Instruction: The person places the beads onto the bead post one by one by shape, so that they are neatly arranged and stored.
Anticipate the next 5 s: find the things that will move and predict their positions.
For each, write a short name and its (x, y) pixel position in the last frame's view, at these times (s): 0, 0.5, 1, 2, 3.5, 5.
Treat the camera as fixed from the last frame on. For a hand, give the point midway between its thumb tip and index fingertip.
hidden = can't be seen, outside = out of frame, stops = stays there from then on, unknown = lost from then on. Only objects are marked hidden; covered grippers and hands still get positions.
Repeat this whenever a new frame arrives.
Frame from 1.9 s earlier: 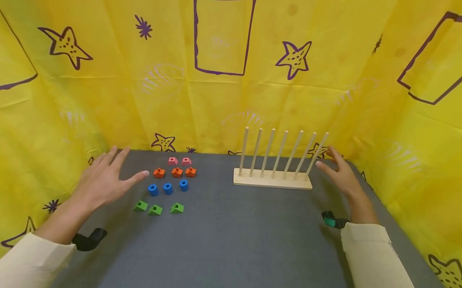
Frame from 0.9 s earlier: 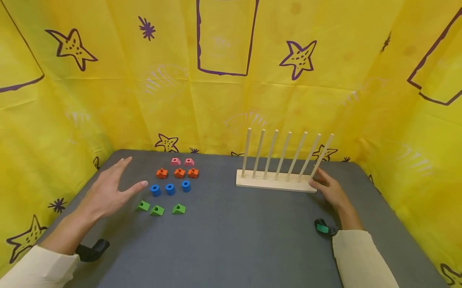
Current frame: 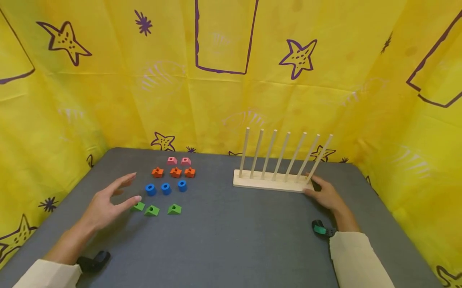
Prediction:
green triangular bead: (139, 206) (139, 206) (138, 206) (146, 188) (262, 143) (332, 131)
left hand: (132, 186) (129, 197) (133, 204) (142, 188) (262, 142) (337, 128)

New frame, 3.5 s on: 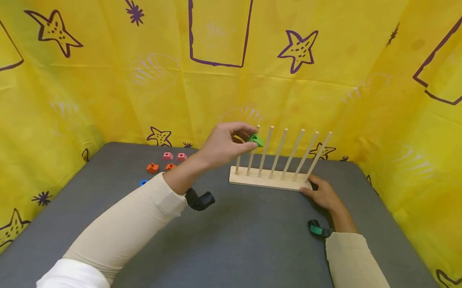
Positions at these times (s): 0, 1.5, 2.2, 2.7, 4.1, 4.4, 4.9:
green triangular bead: (256, 141) (332, 129) (331, 131) (321, 145) (310, 179) stops
left hand: (256, 140) (337, 126) (337, 127) (324, 136) (312, 165) (312, 166) (308, 165)

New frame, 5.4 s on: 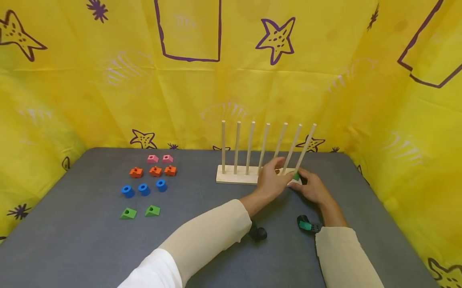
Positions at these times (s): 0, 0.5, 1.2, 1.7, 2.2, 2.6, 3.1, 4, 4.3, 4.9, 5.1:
left hand: (288, 165) (285, 170) (267, 175) (244, 176) (207, 175) (178, 177) (146, 179) (118, 194) (119, 200) (125, 212) (127, 212)

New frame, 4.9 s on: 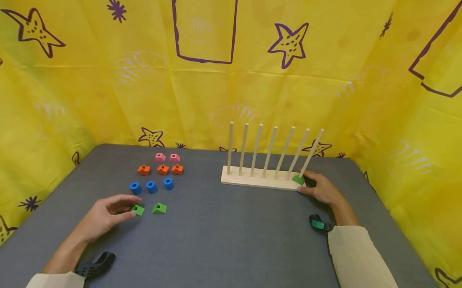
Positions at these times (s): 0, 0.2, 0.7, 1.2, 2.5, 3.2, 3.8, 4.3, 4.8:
green triangular bead: (138, 210) (138, 211) (137, 208) (139, 207) (231, 152) (300, 129) (323, 124) (322, 125) (317, 133)
left hand: (133, 208) (135, 208) (133, 205) (137, 207) (226, 153) (299, 127) (327, 120) (329, 123) (322, 125)

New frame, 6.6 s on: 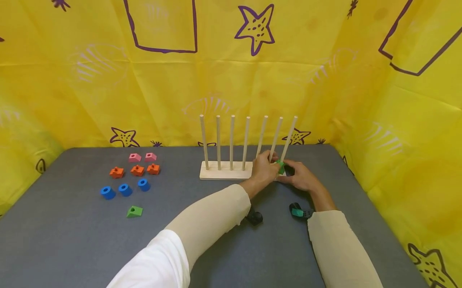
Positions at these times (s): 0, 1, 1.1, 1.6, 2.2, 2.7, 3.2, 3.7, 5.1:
green triangular bead: (134, 212) (134, 212) (134, 212) (134, 212) (134, 212) (134, 212) (134, 212) (133, 211) (187, 178)
left hand: (276, 160) (254, 168) (245, 169) (193, 170) (147, 176) (131, 188) (130, 199) (134, 211) (187, 180)

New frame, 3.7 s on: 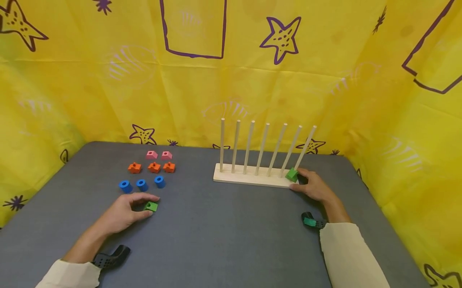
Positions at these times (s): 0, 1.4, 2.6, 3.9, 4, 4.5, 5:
green triangular bead: (151, 206) (207, 178) (281, 130) (318, 122) (318, 123) (313, 129) (306, 143)
left hand: (152, 207) (206, 180) (282, 128) (322, 119) (322, 119) (318, 122) (308, 134)

